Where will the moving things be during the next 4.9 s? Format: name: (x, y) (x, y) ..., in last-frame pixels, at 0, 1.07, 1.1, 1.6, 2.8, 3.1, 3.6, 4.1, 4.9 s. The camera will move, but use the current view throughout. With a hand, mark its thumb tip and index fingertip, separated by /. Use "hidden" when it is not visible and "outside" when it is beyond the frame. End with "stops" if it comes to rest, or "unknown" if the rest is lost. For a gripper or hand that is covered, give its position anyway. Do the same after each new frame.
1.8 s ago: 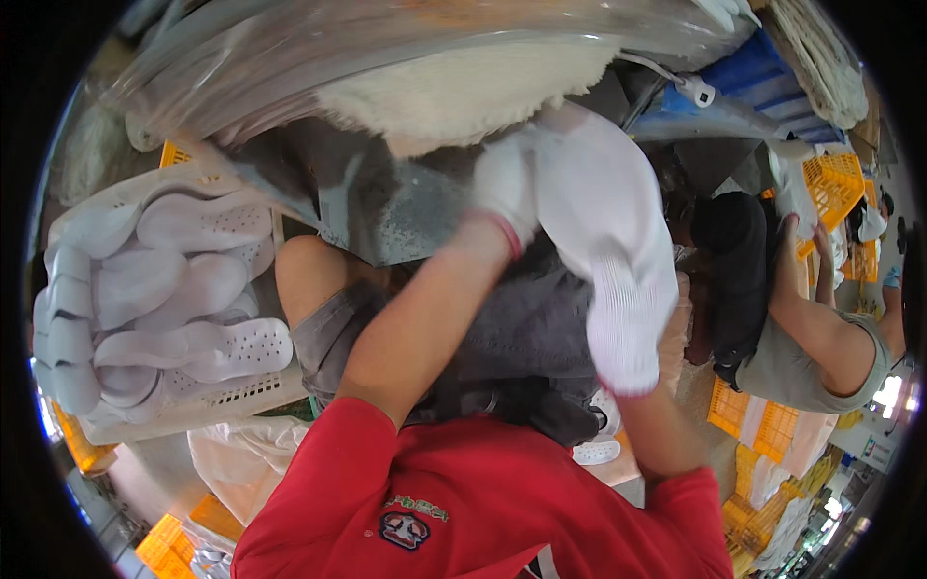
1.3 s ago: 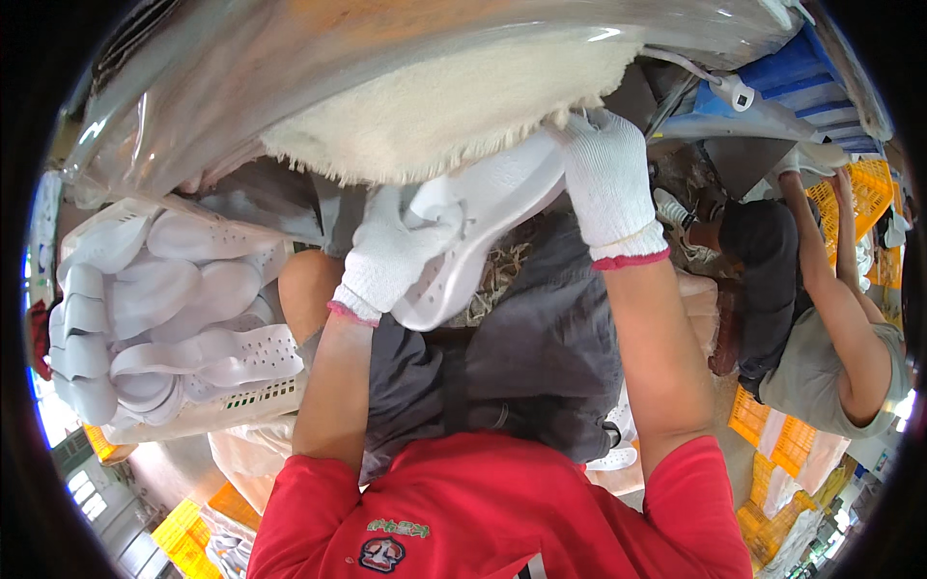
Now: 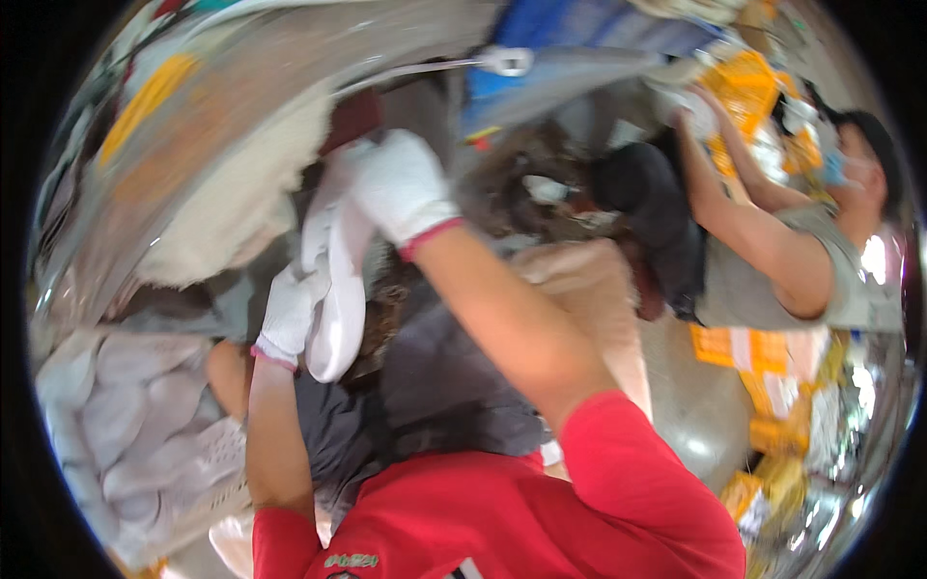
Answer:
white perforated shoe sole: (339, 261) (325, 231) (327, 229) (360, 300) (355, 280) (342, 255) (377, 305) (381, 315) (391, 316)
left hand: (326, 264)/(334, 251) (345, 226)/(327, 219) (345, 223)/(332, 219) (311, 209)/(331, 207) (329, 223)/(334, 203) (315, 221)/(334, 205) (305, 230)/(334, 217) (290, 241)/(313, 217) (308, 241)/(321, 222)
right hand: (358, 148)/(366, 166) (299, 261)/(308, 248) (297, 265)/(312, 251) (317, 337)/(306, 287) (286, 288)/(292, 262) (330, 338)/(318, 311) (385, 364)/(381, 321) (413, 368)/(407, 326) (424, 354)/(402, 323)

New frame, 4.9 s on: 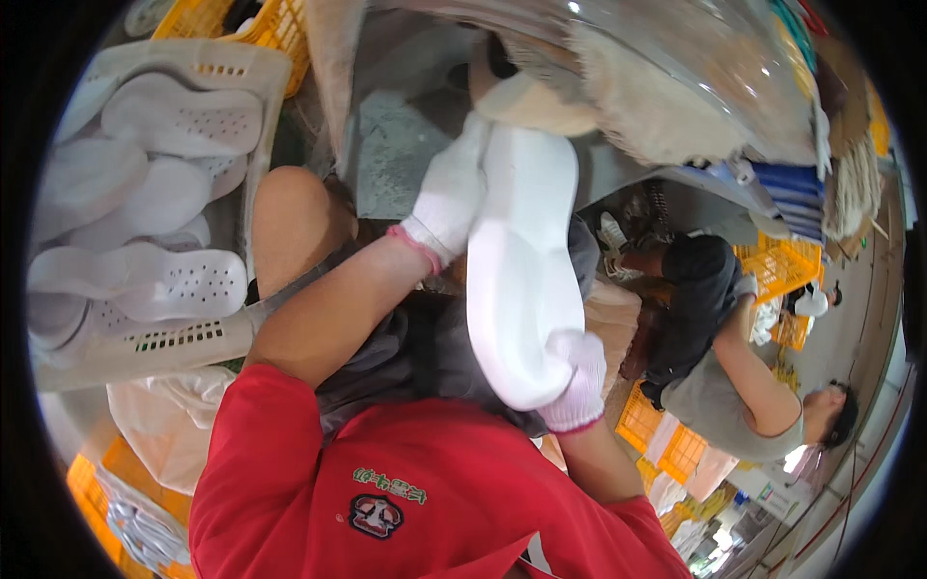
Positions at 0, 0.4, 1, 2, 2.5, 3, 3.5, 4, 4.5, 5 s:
white perforated shoe sole: (524, 261) (524, 221) (510, 243) (522, 258) (563, 287) (513, 241) (521, 228) (543, 253) hidden hidden
white perforated shoe sole: (98, 269) (98, 269) (98, 269) (98, 269) (98, 269) (98, 269) (98, 269) (98, 269) (89, 275) (410, 335)
left hand: (479, 137)/(490, 129) (496, 136)/(500, 124) (502, 141)/(504, 132) (480, 139)/(498, 135) (500, 159)/(567, 197) (458, 109)/(511, 108) (485, 131)/(491, 124) (466, 130)/(532, 144) (150, 246)/(130, 265) (387, 355)/(388, 350)
right hand: (557, 316)/(529, 273) (572, 256)/(531, 224) (548, 270)/(510, 232) (569, 321)/(533, 285) (554, 334)/(574, 273) (518, 232)/(539, 179) (541, 231)/(544, 172) (527, 308)/(559, 226) (611, 351)/(618, 332) (558, 296)/(539, 256)

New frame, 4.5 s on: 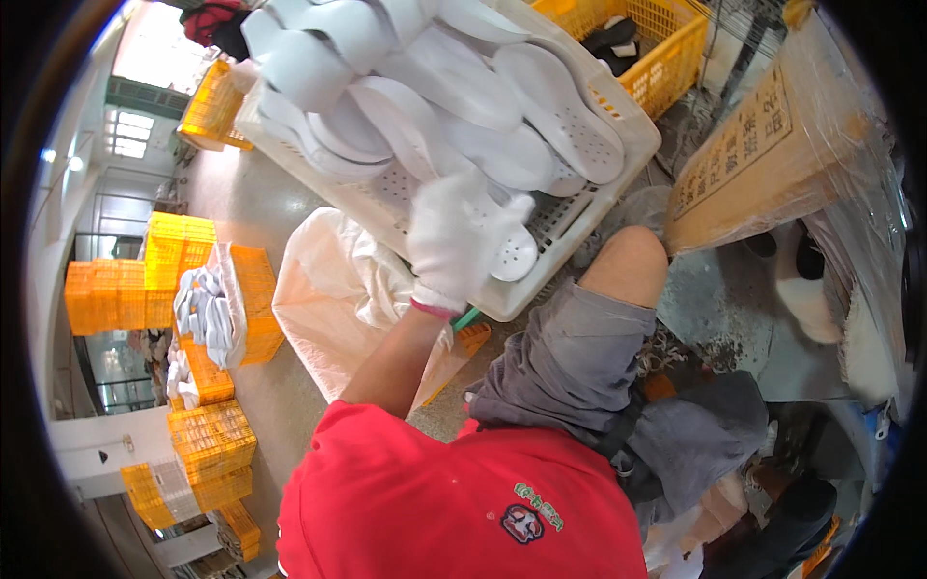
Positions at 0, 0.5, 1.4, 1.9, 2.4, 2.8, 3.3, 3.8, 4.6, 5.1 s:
white perforated shoe sole: (413, 142) (630, 402) (771, 335) (777, 413) (796, 334) (789, 414) (765, 394) (740, 375) (757, 332) (746, 353)
left hand: (510, 181)/(471, 173) (609, 399)/(610, 396) (732, 300)/(713, 264) (783, 391)/(785, 373) (773, 303)/(765, 271) (795, 357)/(790, 351) (756, 259)/(770, 279) (766, 291)/(766, 302) (754, 264)/(762, 278) (750, 290)/(758, 298)
right hand: (700, 528)/(716, 518) (727, 446)/(732, 411) (820, 354)/(820, 338) (798, 404)/(802, 378) (816, 361)/(836, 357) (767, 402)/(813, 375) (730, 363)/(742, 343) (742, 335)/(756, 319) (731, 342)/(763, 334) (743, 322)/(759, 310)

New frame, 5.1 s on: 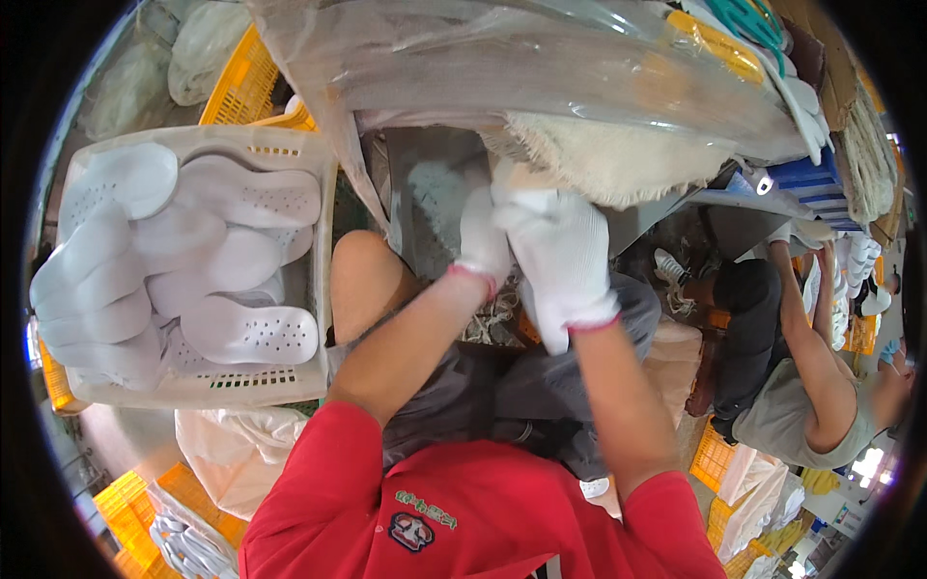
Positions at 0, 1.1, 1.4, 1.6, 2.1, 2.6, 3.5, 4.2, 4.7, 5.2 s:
white perforated shoe sole: (536, 253) (570, 306) (554, 281) (557, 288) (528, 268) (554, 289) (529, 278) (588, 296) (616, 272) (603, 254)
left hand: (511, 191)/(528, 189) (503, 190)/(537, 183) (537, 195)/(557, 185) (549, 205)/(551, 190) (486, 166)/(489, 152) (497, 239)/(539, 238) (576, 288)/(540, 230) (587, 286)/(599, 239) (560, 180)/(599, 176) (594, 192)/(593, 169)
right hand: (504, 234)/(515, 208) (574, 368)/(602, 333) (561, 341)/(602, 302) (561, 341)/(604, 302) (531, 314)/(557, 264) (523, 328)/(617, 230) (500, 283)/(530, 231) (573, 343)/(624, 252) (620, 231)/(604, 207) (620, 211)/(612, 193)

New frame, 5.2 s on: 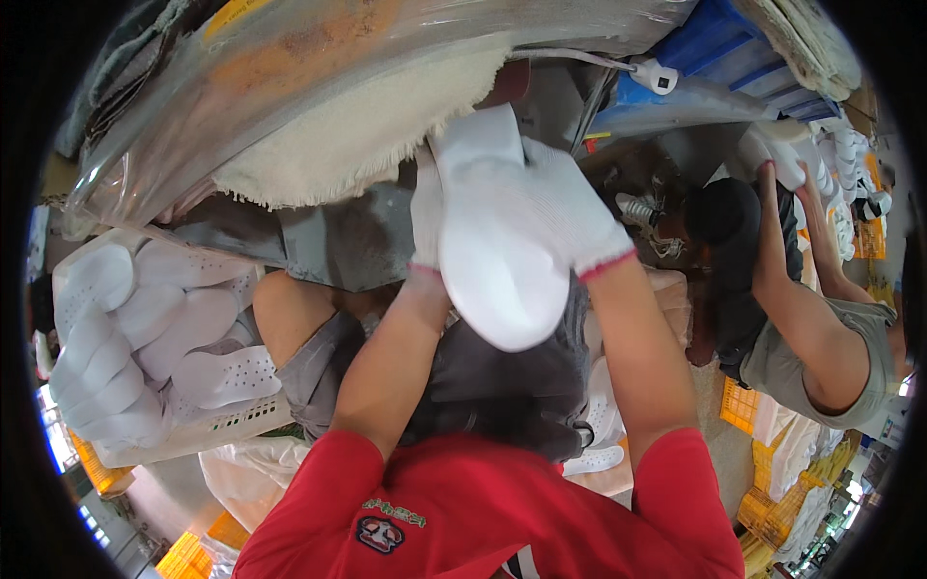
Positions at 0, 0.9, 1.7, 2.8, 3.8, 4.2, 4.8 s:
white perforated shoe sole: (495, 224) (502, 234) (508, 239) (465, 286) (427, 297) (527, 288) (451, 277)
left hand: (472, 161)/(474, 136) (458, 155)/(467, 139) (441, 158)/(478, 145) (430, 207)/(451, 193) (412, 222)/(394, 208) (500, 317)/(511, 287) (447, 205)/(445, 183)
right hand: (473, 176)/(484, 156) (478, 194)/(476, 159) (494, 176)/(490, 156) (447, 283)/(494, 237) (440, 293)/(437, 242) (529, 332)/(544, 285) (445, 310)/(457, 270)

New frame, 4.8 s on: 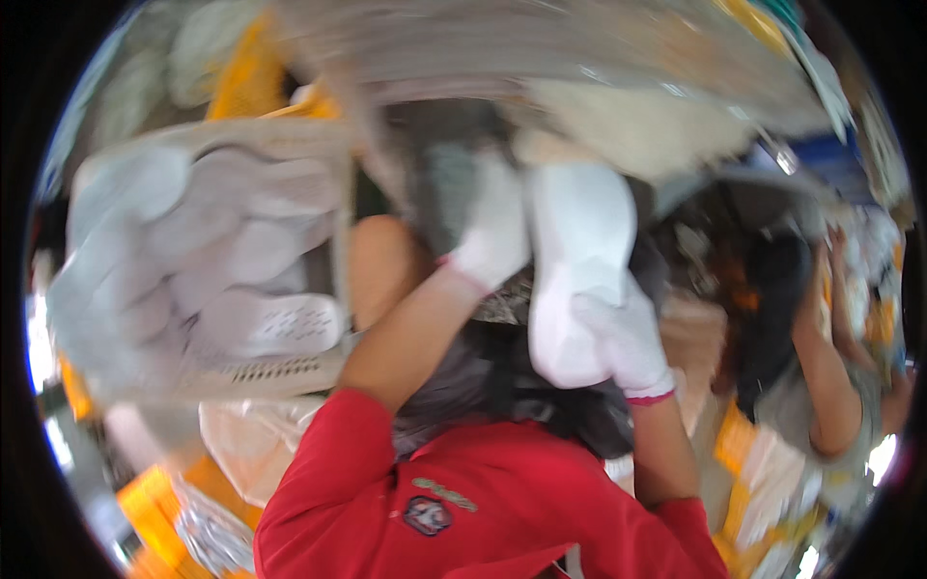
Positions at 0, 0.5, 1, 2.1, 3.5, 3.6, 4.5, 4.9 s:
stack of white shoe soles: (101, 297) (97, 342) (118, 353) (305, 308) (294, 290) stops
white perforated shoe sole: hidden hidden hidden (356, 290) (648, 271) (678, 263) (588, 246) (675, 206)
left hand: (596, 201)/(584, 180) (77, 327)/(78, 332) (117, 388)/(98, 392) (304, 317)/(255, 295) (623, 217)/(638, 208) (645, 206)/(653, 198) (583, 243)/(578, 211) (646, 172)/(643, 170)
right hand: (572, 297)/(581, 262) (689, 399)/(689, 383) (651, 304)/(663, 275) (381, 370)/(384, 356) (664, 359)/(688, 316) (685, 332)/(718, 297) (634, 154)/(625, 149) (679, 231)/(716, 202)

